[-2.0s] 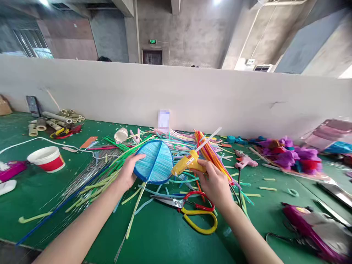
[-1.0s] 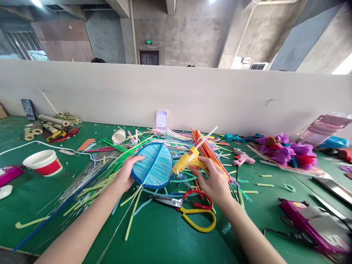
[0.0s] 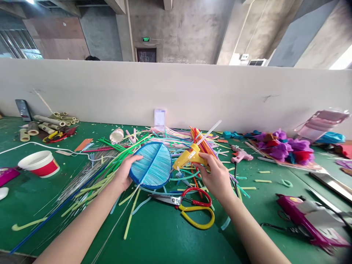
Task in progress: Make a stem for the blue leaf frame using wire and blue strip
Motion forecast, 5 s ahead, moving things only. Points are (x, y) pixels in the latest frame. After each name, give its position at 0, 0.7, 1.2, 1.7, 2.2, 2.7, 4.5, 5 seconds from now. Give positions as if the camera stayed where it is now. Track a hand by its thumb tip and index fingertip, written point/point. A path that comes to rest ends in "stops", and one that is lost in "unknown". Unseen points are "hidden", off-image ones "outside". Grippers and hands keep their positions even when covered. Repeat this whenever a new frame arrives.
blue leaf frame with wire stem: (150, 166) (152, 168) (153, 170) (154, 170) (137, 150) (138, 150) (144, 136) (146, 144)
yellow hot glue gun: (190, 156) (198, 150) (199, 150) (199, 150) (197, 156) (190, 159) stops
long dark blue pipe cleaner: (58, 210) (58, 210) (58, 210) (58, 210) (58, 210) (58, 210) hidden (141, 114)
left hand: (144, 157)/(145, 155) (146, 158)/(146, 155) (147, 159)/(147, 155) (147, 159)/(147, 156) (126, 150)/(127, 148) (125, 151)/(123, 150) (120, 140)/(124, 137) (127, 147)/(133, 140)
right hand: (196, 163)/(197, 156) (197, 159)/(206, 151) (199, 159)/(207, 152) (198, 159)/(208, 152) (198, 160)/(204, 159) (191, 164)/(198, 164) unknown

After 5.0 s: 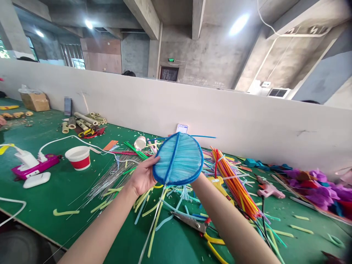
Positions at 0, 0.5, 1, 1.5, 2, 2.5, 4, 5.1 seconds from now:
blue leaf frame with wire stem: (178, 159) (184, 171) (182, 178) (183, 180) (185, 178) (186, 182) (188, 181) (187, 184)
long dark blue pipe cleaner: (198, 136) (313, 209) (273, 225) (265, 225) (261, 231) (255, 236) (271, 209) (247, 202)
left hand: (160, 159)/(165, 153) (170, 172)/(170, 161) (173, 174)/(172, 160) (174, 174)/(173, 160) (176, 175)/(174, 161) stops
right hand: (172, 132)/(171, 129) (250, 190)/(247, 183) (224, 211)/(221, 210) (217, 211)/(214, 210) (221, 212)/(216, 210) (220, 216)/(215, 214) (216, 209)/(212, 210) (237, 196)/(229, 200)

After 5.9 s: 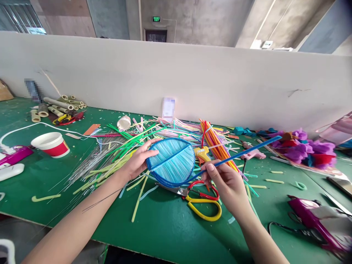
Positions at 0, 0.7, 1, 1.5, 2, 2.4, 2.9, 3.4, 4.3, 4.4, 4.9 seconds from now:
blue leaf frame with wire stem: (171, 161) (172, 166) (172, 165) (173, 165) (170, 163) (167, 171) (166, 173) (166, 174) (167, 170) stops
long dark blue pipe cleaner: (212, 166) (207, 170) (206, 171) (206, 172) (201, 176) (195, 183) (192, 186) (189, 188) (183, 191) stops
left hand: (161, 151)/(162, 139) (160, 151)/(165, 141) (156, 148)/(166, 140) (157, 148)/(163, 140) (156, 146)/(163, 141) (158, 146)/(166, 146) (158, 148)/(166, 148) (159, 149)/(167, 148) (154, 143)/(162, 138) stops
right hand: (207, 164)/(202, 170) (199, 170)/(195, 175) (199, 171)/(196, 176) (199, 171)/(195, 170) (215, 162)/(205, 160) (203, 169)/(203, 170) (199, 174)/(200, 176) (196, 177)/(197, 179) (196, 172)/(204, 150) (198, 171)/(209, 149) (199, 170)/(199, 153)

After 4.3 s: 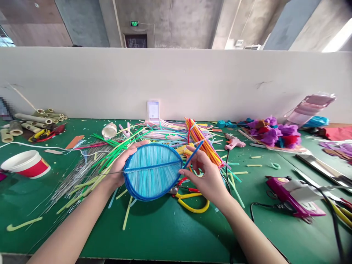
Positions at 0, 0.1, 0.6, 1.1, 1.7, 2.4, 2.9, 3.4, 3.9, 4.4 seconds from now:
blue leaf frame with wire stem: (153, 172) (153, 171) (153, 171) (153, 174) (163, 150) (160, 154) (169, 155) (171, 156) (168, 156) (167, 156)
long dark blue pipe cleaner: (169, 189) (168, 189) (168, 191) (168, 195) (174, 172) (169, 173) (175, 177) stops
left hand: (138, 147)/(146, 141) (138, 147)/(146, 140) (139, 147)/(146, 141) (139, 148)/(147, 141) (135, 146)/(143, 140) (137, 148)/(144, 145) (151, 156)/(156, 149) (153, 157)/(154, 151) (152, 156)/(154, 144) (154, 157)/(155, 146)
right hand: (180, 169)/(186, 147) (182, 167)/(189, 145) (182, 166)/(180, 151) (179, 173)/(179, 166) (184, 163)/(188, 160) (196, 151)/(207, 141) (166, 178)/(161, 174) (167, 178)/(163, 177) (167, 181)/(160, 177) (167, 180)/(159, 175)

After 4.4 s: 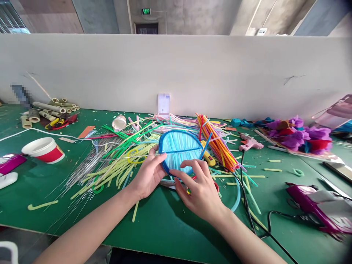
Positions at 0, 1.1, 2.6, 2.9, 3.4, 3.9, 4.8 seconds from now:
long dark blue pipe cleaner: (186, 175) (184, 168) (186, 173) (188, 168) stops
left hand: (167, 152)/(167, 141) (167, 158)/(162, 143) (172, 160)/(161, 141) (168, 157)/(160, 137) (170, 159)/(161, 137) (170, 162)/(166, 139) (165, 160)/(159, 134)
right hand: (179, 178)/(170, 172) (190, 168)/(192, 172) (186, 175)/(175, 171) (192, 168)/(207, 157) (185, 165)/(180, 182) (185, 167)/(179, 181) (197, 160)/(187, 175)

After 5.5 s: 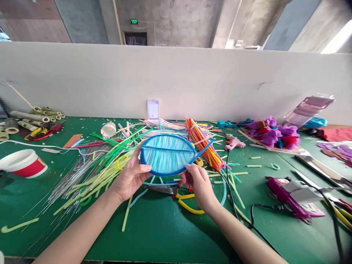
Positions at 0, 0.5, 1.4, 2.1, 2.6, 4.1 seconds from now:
blue leaf frame with wire stem: (168, 155) (167, 155) (164, 153) (164, 152) (162, 153) (154, 152)
long dark blue pipe cleaner: (178, 172) (177, 172) (177, 171) (175, 174) (173, 177) (155, 174)
left hand: (153, 165)/(147, 140) (150, 163)/(149, 141) (144, 160)/(144, 142) (147, 164)/(143, 137) (141, 164)/(139, 138) (160, 169)/(161, 155)
right hand: (185, 163)/(182, 178) (189, 158)/(188, 177) (200, 154)/(202, 154) (193, 154)/(197, 162) (190, 157)/(201, 158) (172, 171)/(175, 161)

